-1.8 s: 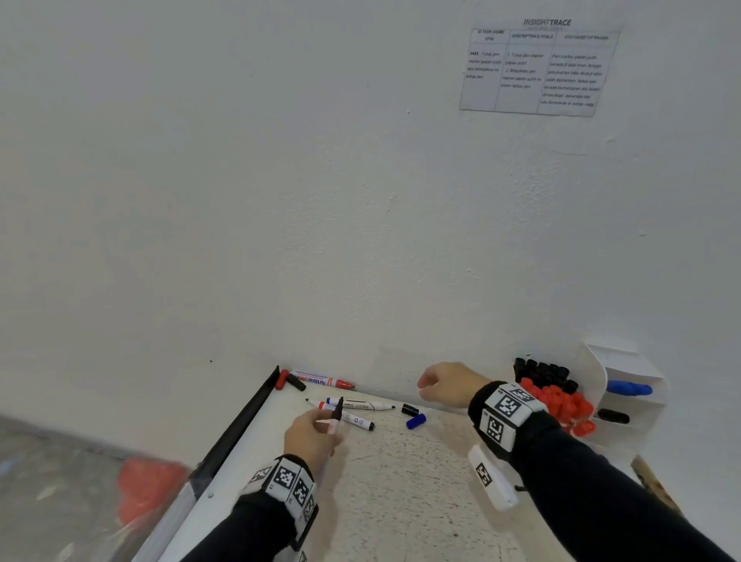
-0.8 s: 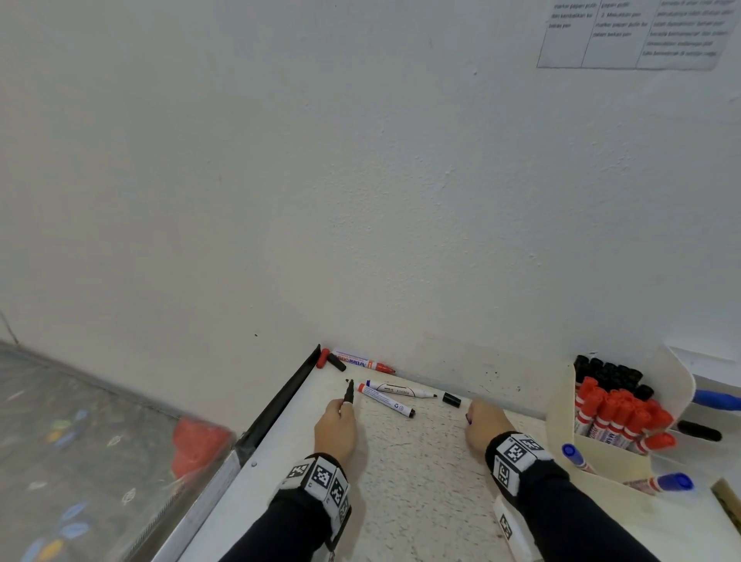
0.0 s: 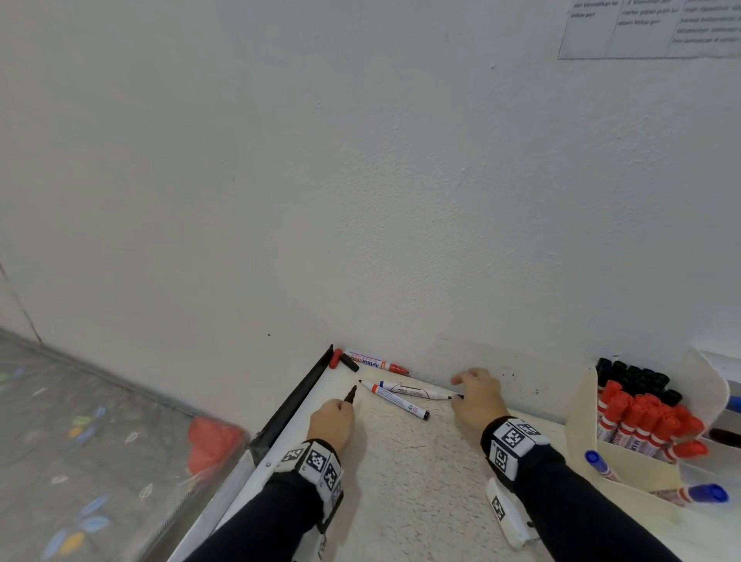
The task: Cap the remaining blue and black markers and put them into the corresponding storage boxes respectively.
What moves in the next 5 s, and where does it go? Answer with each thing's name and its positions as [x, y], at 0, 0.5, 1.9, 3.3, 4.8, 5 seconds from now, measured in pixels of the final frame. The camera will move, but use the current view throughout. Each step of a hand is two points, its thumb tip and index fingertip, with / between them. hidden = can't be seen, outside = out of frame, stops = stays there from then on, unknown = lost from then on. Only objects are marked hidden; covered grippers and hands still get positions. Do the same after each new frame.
slim white marker with black tip: [348, 399] [333, 392] [390, 407] outside [738, 440] [738, 440]
slim black marker cap: [348, 363] [348, 363] [411, 395] outside outside outside
black marker with red-banded white barrel: [399, 402] [399, 402] [399, 402] [390, 410] [411, 415] [417, 413]
left hand: [343, 401]/[350, 411] [325, 392]/[329, 393] [397, 411]/[396, 412] [427, 435]/[422, 414] [414, 424]/[412, 437] [420, 422]/[419, 437]
right hand: [455, 396]/[451, 379] [350, 383]/[347, 368] [410, 370]/[427, 400] outside [477, 425]/[462, 395] [491, 425]/[484, 407]

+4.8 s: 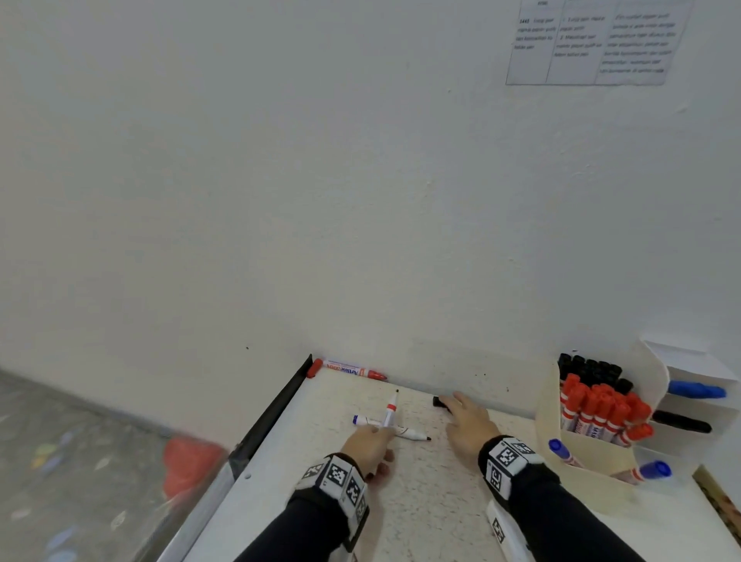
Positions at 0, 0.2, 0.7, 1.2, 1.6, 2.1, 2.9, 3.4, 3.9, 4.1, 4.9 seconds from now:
black marker with red-banded white barrel: [389, 418] [395, 416] [404, 419] [418, 419] [431, 424] [462, 400] [647, 372] [592, 362] [576, 356] [574, 357] [624, 335]
short black marker cap: [440, 402] [440, 402] [451, 417] [444, 402] [446, 411] [481, 368] [690, 363] [617, 342] [590, 330] [589, 329] [645, 296]
slim white marker with blue end: [393, 429] [393, 429] [393, 429] [393, 429] [393, 429] [397, 444] [412, 428] [413, 432] stops
left hand: [391, 427]/[390, 439] [397, 424]/[397, 439] [400, 418]/[405, 415] [405, 421]/[417, 421] [434, 422]/[435, 442] [406, 447]/[408, 402] [411, 415]/[402, 404] [414, 419]/[407, 408] stops
right hand: [451, 424]/[437, 396] [465, 424]/[458, 407] [449, 423]/[446, 411] [442, 402]/[444, 392] [440, 387]/[451, 417] [469, 364]/[469, 371] [680, 364]/[672, 355] [622, 343]/[606, 339] [583, 333]/[589, 319] [581, 330]/[590, 318] [639, 301]/[638, 288]

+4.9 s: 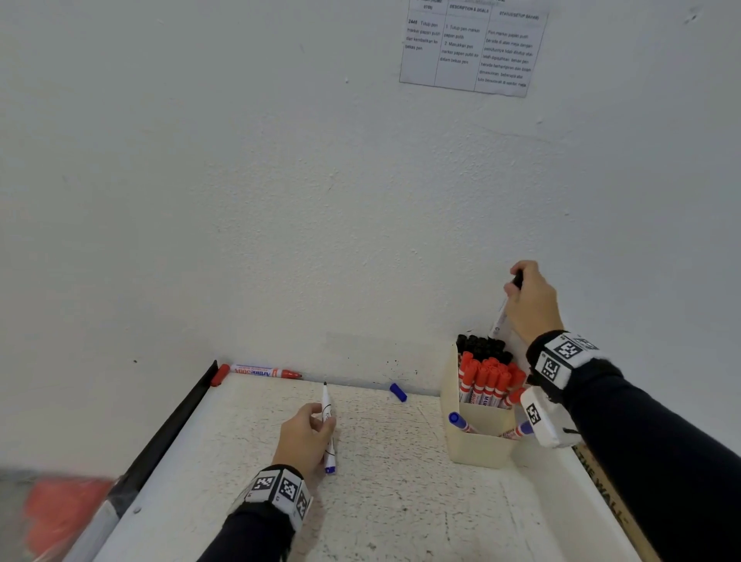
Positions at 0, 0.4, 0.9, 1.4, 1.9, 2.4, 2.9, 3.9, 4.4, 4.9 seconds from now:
black marker with red-banded white barrel: [504, 314] [501, 320] [504, 326] [506, 338] [499, 348] hidden hidden hidden hidden hidden
short black marker cap: [518, 279] [512, 294] [521, 298] [519, 311] hidden hidden hidden hidden hidden hidden
slim white marker with blue end: [328, 429] [327, 429] [328, 430] [328, 429] [329, 430] [329, 429] [325, 426] [314, 409] [336, 414] [342, 402]
blue marker cap: [398, 392] [398, 392] [398, 392] [398, 392] [398, 392] [398, 392] [398, 392] [377, 400] [355, 395] [353, 385]
left hand: [331, 415]/[323, 405] [330, 416]/[323, 406] [331, 416]/[323, 407] [331, 415]/[324, 406] [331, 416]/[324, 406] [333, 417]/[326, 406] [327, 413]/[321, 401] [305, 406]/[309, 389] [344, 414]/[342, 403] [344, 403]/[352, 418]
right hand: [513, 284]/[512, 273] [514, 298]/[502, 293] [518, 301]/[510, 297] [515, 315]/[511, 308] [511, 328]/[512, 321] [505, 331]/[509, 328] [455, 340]/[465, 339] [385, 402]/[377, 400] [351, 372]/[361, 397] [340, 369]/[350, 390]

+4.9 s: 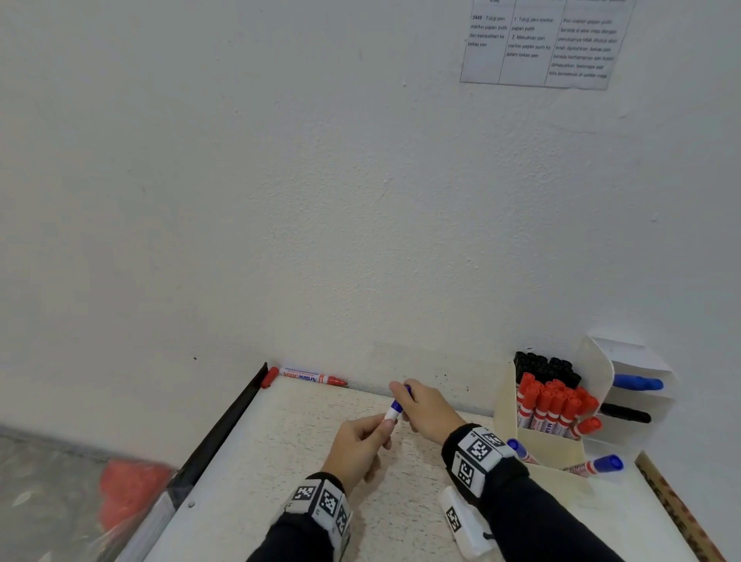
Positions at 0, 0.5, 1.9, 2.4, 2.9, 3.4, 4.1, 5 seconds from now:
slim white marker with blue end: [390, 417] [496, 383] hidden hidden hidden [528, 440] stops
blue marker cap: [402, 400] [522, 343] hidden hidden hidden [529, 430] stops
red marker with printed barrel: [313, 377] [313, 377] [330, 380] [342, 402] [317, 394] [246, 414] [244, 417] [256, 411]
red marker cap: [270, 378] [270, 378] [270, 378] [270, 378] [270, 378] [270, 378] [272, 371] [299, 383]
left hand: [392, 417]/[400, 434] [351, 405]/[341, 386] [339, 392]/[345, 372] [341, 391]/[340, 387] [323, 393]/[311, 403] [248, 413]/[240, 425] [244, 415]/[240, 425] [254, 404]/[254, 406]
right hand: [388, 381]/[398, 404] [504, 337]/[504, 340] [520, 428]/[513, 413] [526, 432]/[522, 413] [510, 411]/[523, 403] [334, 400]/[332, 393] [283, 403]/[256, 381] [302, 383]/[296, 378]

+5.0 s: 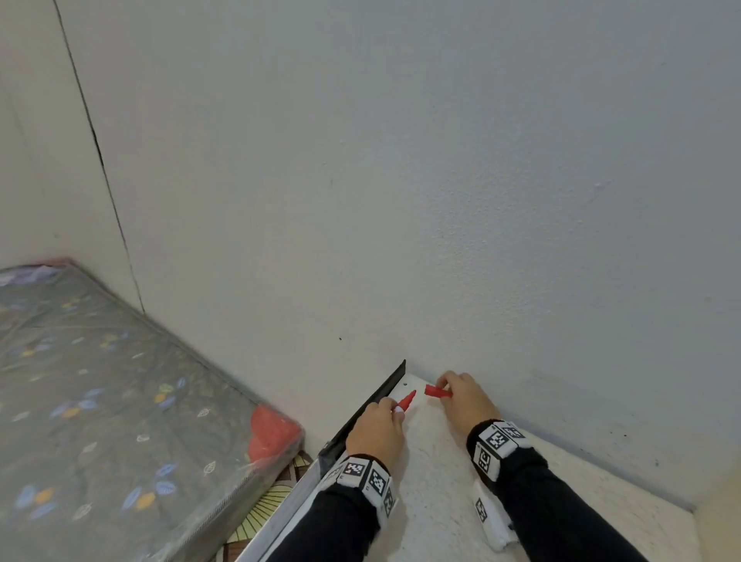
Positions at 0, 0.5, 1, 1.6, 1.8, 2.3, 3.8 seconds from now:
red marker with printed barrel: [398, 409] [431, 429] [543, 456] outside outside outside outside
red marker cap: [438, 392] [455, 417] [555, 441] outside outside outside outside
left hand: [398, 402]/[395, 402] [439, 433]/[438, 422] [550, 450]/[560, 481] outside outside outside outside
right hand: [444, 393]/[437, 386] [458, 400]/[468, 420] [560, 404]/[562, 445] outside outside outside outside

